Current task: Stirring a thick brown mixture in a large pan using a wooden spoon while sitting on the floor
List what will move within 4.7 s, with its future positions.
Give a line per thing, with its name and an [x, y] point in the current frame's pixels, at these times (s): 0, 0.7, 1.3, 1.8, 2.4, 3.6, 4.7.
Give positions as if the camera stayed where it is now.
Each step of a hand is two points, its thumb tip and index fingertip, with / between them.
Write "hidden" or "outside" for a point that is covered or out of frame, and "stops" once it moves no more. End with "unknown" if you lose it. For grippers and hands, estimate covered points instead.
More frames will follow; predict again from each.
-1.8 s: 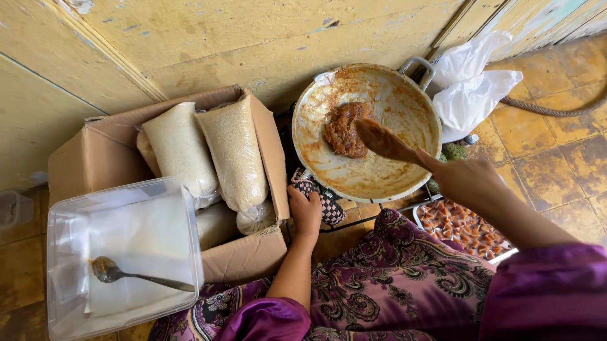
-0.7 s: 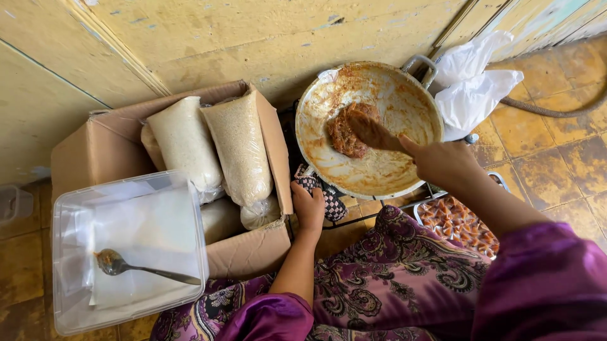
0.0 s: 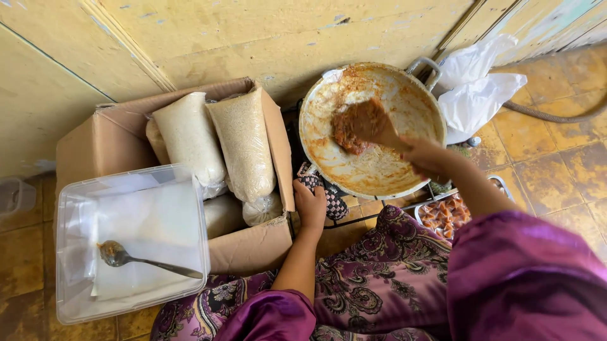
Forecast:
wooden spoon: [393, 139] [388, 126] [404, 146] [400, 152] [392, 158] [387, 114] [392, 128]
right hand: [404, 156]/[403, 140] [404, 127]/[403, 132] [411, 166]/[412, 145] [427, 171]/[412, 148] [401, 177]/[397, 160] [406, 57]/[407, 95] [413, 91]/[413, 105]

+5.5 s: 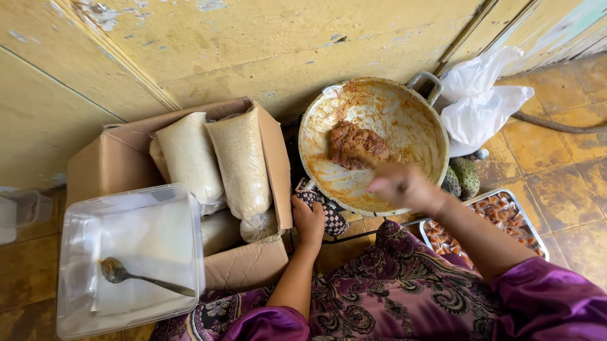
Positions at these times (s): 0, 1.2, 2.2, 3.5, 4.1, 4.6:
wooden spoon: [374, 165] [375, 124] [396, 126] [409, 173] [406, 146] [407, 145]
right hand: [367, 183]/[359, 194] [390, 56]/[387, 75] [457, 62]/[448, 80] [457, 210]/[445, 189] [435, 142]/[432, 148] [447, 139]/[431, 151]

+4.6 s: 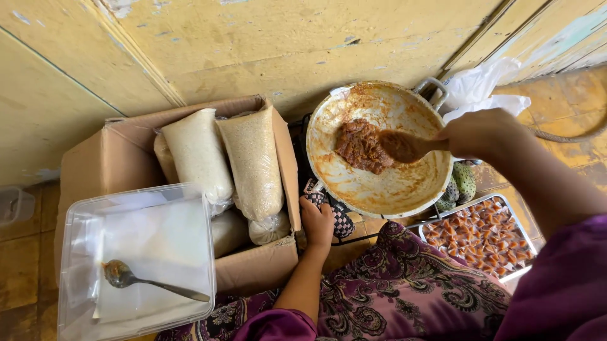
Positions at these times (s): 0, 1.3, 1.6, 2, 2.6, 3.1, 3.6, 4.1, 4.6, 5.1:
wooden spoon: [420, 146] [414, 179] [427, 179] [400, 170] [420, 190] [419, 168] [410, 166] [401, 178] [393, 167] [389, 181]
right hand: [461, 140]/[443, 152] [483, 208]/[442, 185] [510, 202]/[458, 181] [441, 178]/[416, 173] [457, 219]/[438, 197] [472, 191]/[435, 166] [432, 189]/[425, 169] [460, 204]/[432, 181] [422, 176]/[402, 173] [433, 209]/[408, 185]

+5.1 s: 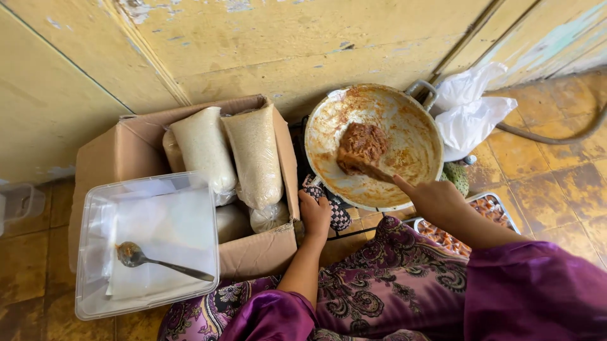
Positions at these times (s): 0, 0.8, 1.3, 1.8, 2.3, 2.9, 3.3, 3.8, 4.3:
wooden spoon: [381, 175] [416, 156] [400, 151] [410, 180] [368, 147] [388, 170] [393, 172] [412, 157] [396, 150]
right hand: [422, 201]/[399, 178] [477, 175]/[437, 155] [417, 154]/[419, 154] [455, 210]/[433, 185] [387, 148]/[386, 153] [411, 193]/[397, 173] [445, 184]/[417, 168] [455, 163]/[425, 151] [411, 167]/[407, 170]

